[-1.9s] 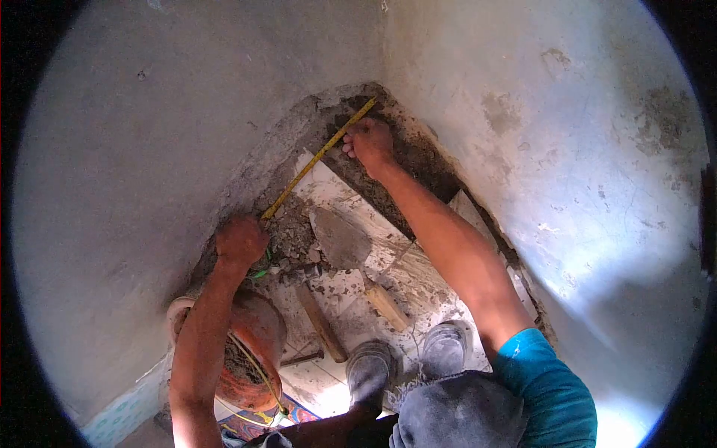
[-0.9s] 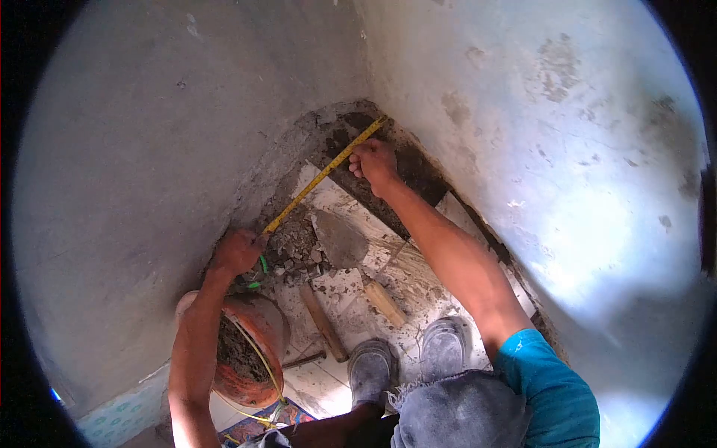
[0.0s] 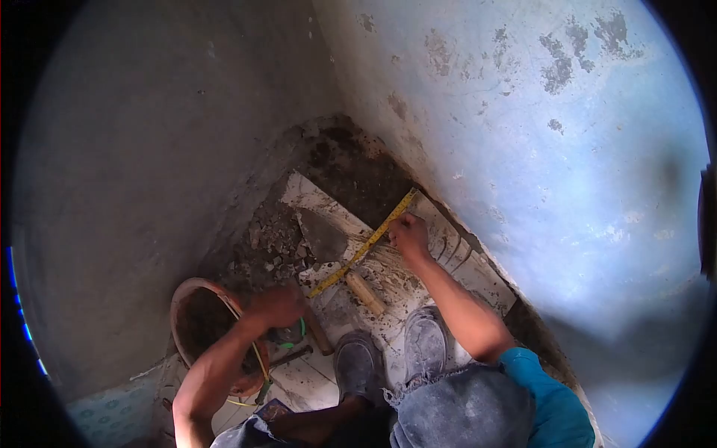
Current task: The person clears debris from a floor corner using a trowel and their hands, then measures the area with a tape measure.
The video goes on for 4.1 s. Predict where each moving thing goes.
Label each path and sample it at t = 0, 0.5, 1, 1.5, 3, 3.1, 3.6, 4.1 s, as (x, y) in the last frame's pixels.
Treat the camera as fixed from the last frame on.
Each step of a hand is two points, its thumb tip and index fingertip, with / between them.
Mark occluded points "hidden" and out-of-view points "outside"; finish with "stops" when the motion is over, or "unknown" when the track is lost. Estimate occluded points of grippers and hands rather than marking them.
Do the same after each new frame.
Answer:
green tape measure with yellow blade: (294, 314) (310, 313) stops
left hand: (305, 303)/(291, 306) (317, 297)/(305, 296) (318, 290)/(304, 291) stops

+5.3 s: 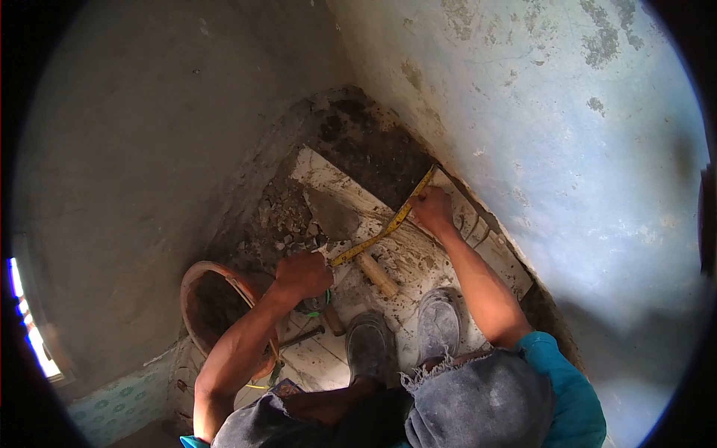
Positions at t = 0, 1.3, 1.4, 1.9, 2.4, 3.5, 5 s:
green tape measure with yellow blade: (320, 289) (345, 306) (360, 286) (468, 334) (478, 286) (472, 280) (473, 279)
left hand: (329, 270)/(312, 268) (341, 271)/(355, 288) (346, 260)/(368, 270) (386, 237)/(396, 252) (388, 314)/(391, 319) (388, 339)/(389, 341) (386, 339)/(388, 340)
right hand: (411, 197)/(418, 207) (362, 228)/(359, 223) (357, 272)/(353, 247) (462, 339)/(461, 316) (469, 288)/(474, 268) (460, 281)/(466, 260) (461, 279)/(467, 258)

